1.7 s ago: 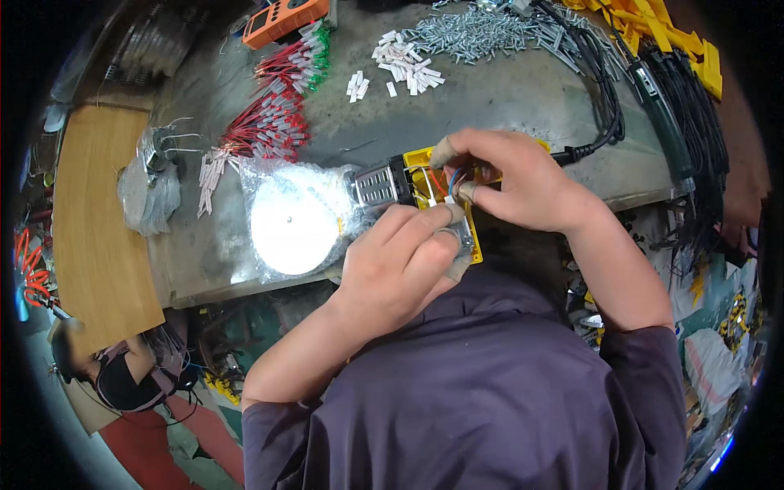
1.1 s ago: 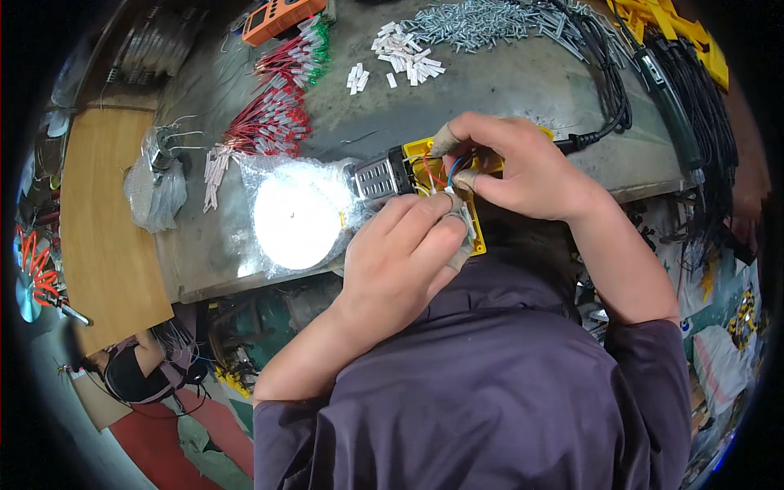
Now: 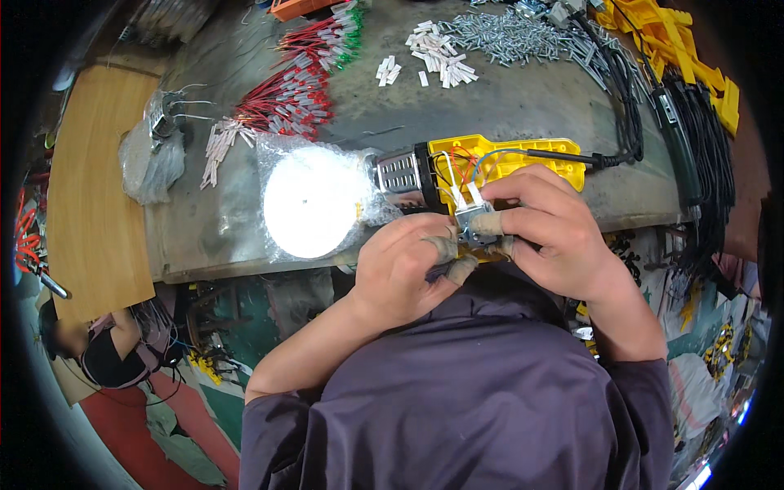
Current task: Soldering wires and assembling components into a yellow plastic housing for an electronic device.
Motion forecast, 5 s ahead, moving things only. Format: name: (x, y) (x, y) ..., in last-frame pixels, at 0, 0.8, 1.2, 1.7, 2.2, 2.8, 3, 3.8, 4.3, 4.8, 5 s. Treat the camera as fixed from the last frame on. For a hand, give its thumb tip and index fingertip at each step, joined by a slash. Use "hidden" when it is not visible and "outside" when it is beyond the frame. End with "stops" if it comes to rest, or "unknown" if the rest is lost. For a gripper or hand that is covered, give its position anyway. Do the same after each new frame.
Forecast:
heating tool with round plate and yellow housing: (423, 175) (418, 175) (418, 176) (417, 175) (417, 171) (415, 170) (420, 168) (413, 165) (406, 174) (414, 171) (414, 172)
metal thermostat switch with wires: (475, 223) (476, 225) (476, 226) (480, 228) (485, 231) (478, 234) (479, 237) (475, 240) (473, 242) (476, 237) (478, 235)
black power cord: (630, 125) (630, 125) (630, 125) (630, 125) (630, 125) (630, 125) (630, 125) (629, 105) (626, 120) stops
left hand: (463, 262)/(461, 237) (461, 263)/(466, 242) (459, 264)/(467, 240) (457, 263)/(471, 233) (451, 266)/(487, 222) (450, 263)/(473, 214) (448, 257)/(476, 210) (467, 254)/(480, 239) (463, 266)/(472, 261) (465, 262)/(478, 253) (464, 262)/(484, 253)
right hand: (513, 236)/(492, 221) (493, 184)/(489, 161) (493, 184)/(495, 159) (492, 172)/(489, 149) (489, 182)/(491, 159) (495, 186)/(490, 160) (497, 189)/(490, 161) (585, 156)/(593, 127) (600, 184)/(596, 162) (542, 184)/(528, 162) (541, 184)/(529, 166)

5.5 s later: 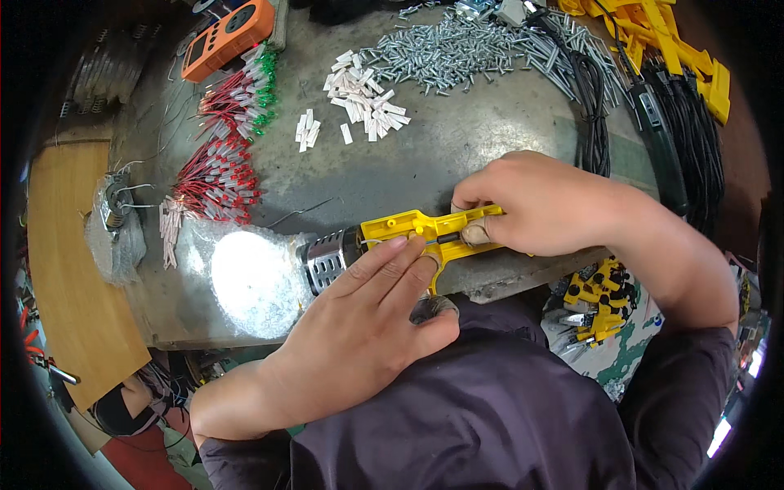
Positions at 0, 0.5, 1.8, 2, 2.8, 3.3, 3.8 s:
heating tool with round plate and yellow housing: (353, 249) (357, 245) (365, 255) (363, 256) (352, 251) (363, 246) (366, 237)
left hand: (419, 330)/(437, 322) (418, 337)/(433, 323) (406, 347)/(419, 333) (404, 341)/(415, 332) (403, 334)/(377, 289) (418, 327)/(381, 273) (422, 324)/(379, 270)
right hand: (478, 235)/(473, 222) (453, 239)/(453, 224) (429, 284)/(401, 274) (424, 286)/(399, 270) (445, 304)/(418, 300) (432, 352)/(405, 340) (421, 340)/(395, 336)

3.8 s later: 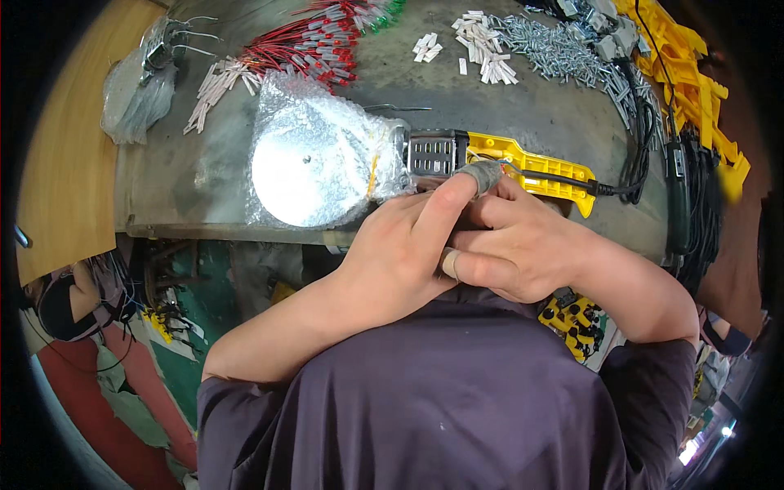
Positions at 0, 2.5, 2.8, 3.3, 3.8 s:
heating tool with round plate and yellow housing: (461, 153) (456, 161) (440, 164) (453, 162) (458, 154)
yellow plastic housing cover: hidden (685, 70) (699, 138) (593, 224) (509, 184)
left hand: (473, 261)/(477, 180) (460, 269)/(465, 194) (450, 271)/(456, 203) (454, 263)/(487, 208) (452, 274)/(503, 199)
right hand: (474, 275)/(452, 262) (689, 54)/(674, 42) (688, 138)/(655, 102) (580, 196)/(591, 159) (554, 198)/(542, 149)

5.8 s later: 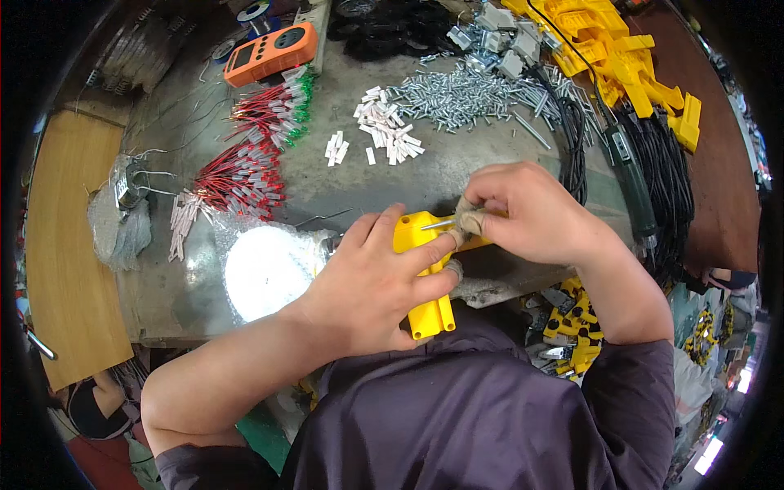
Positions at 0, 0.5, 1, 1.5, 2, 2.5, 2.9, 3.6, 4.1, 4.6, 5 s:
heating tool with round plate and yellow housing: (376, 249) (371, 249) (377, 247) (381, 249) (380, 247) (384, 246) (387, 247) stops
handful of short silver screws: hidden hidden hidden hidden (513, 138) (480, 120) (455, 125) (437, 114) (436, 119) (426, 127) (425, 178)
right hand: (478, 222)/(475, 209) (451, 217)/(441, 198) (544, 160)/(539, 133) (473, 278)/(451, 255) (527, 139)/(516, 115) (495, 134)/(478, 107) (478, 138)/(458, 125) (462, 134)/(435, 108) (460, 129)/(421, 102) (441, 131)/(430, 118) (433, 179)/(421, 170)

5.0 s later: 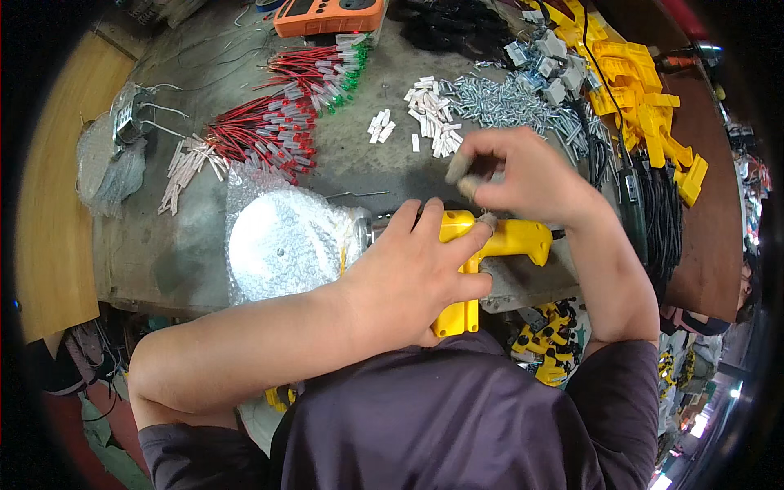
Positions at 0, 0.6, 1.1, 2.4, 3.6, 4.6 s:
heating tool with round plate and yellow housing: (420, 238) (420, 236) (423, 236) (405, 236) (403, 236) (413, 240)
handful of short silver screws: (467, 179) (489, 319) (440, 337) hidden hidden hidden
dark green electric screwdriver: (633, 206) (633, 206) (633, 206) (633, 206) (633, 206) (668, 248)
left hand: (431, 325)/(468, 285) (429, 321)/(473, 285) (426, 313)/(472, 282) (430, 327)/(464, 280) (431, 325)/(460, 278) (453, 330)/(470, 285)
right hand: (475, 181)/(465, 169) (494, 320)/(500, 314) (460, 352)/(456, 339) (538, 210)/(537, 176) (586, 214)/(606, 188) (637, 255)/(631, 208)

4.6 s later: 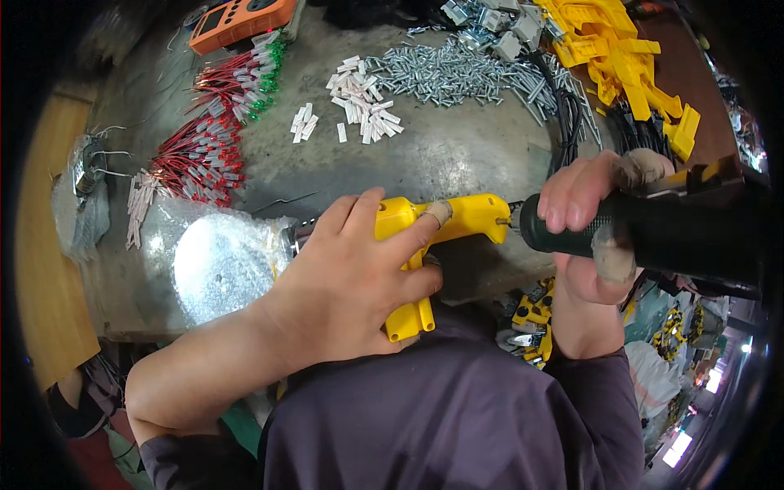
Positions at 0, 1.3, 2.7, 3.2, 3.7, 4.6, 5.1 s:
heating tool with round plate and yellow housing: (352, 238) (354, 232) (375, 210) (381, 240) (361, 262) stops
yellow plastic housing cover: (414, 234) (412, 229) (427, 204) (434, 243) (412, 258) stops
dark green electric screwdriver: (649, 233) (640, 144) (563, 415) (592, 480) (576, 231) (583, 199) (562, 181)
left hand: (408, 328)/(420, 278) (408, 318)/(425, 268) (408, 280)/(451, 196) (407, 306)/(445, 271) (364, 307)/(344, 224) (358, 304)/(353, 226) (358, 303)/(354, 226)
right hand: (608, 238)/(597, 172) (649, 179)/(563, 107) (439, 398)/(407, 361) (648, 460)/(612, 350) (629, 222)/(599, 208) (636, 190)/(607, 176) (612, 160)/(583, 155)

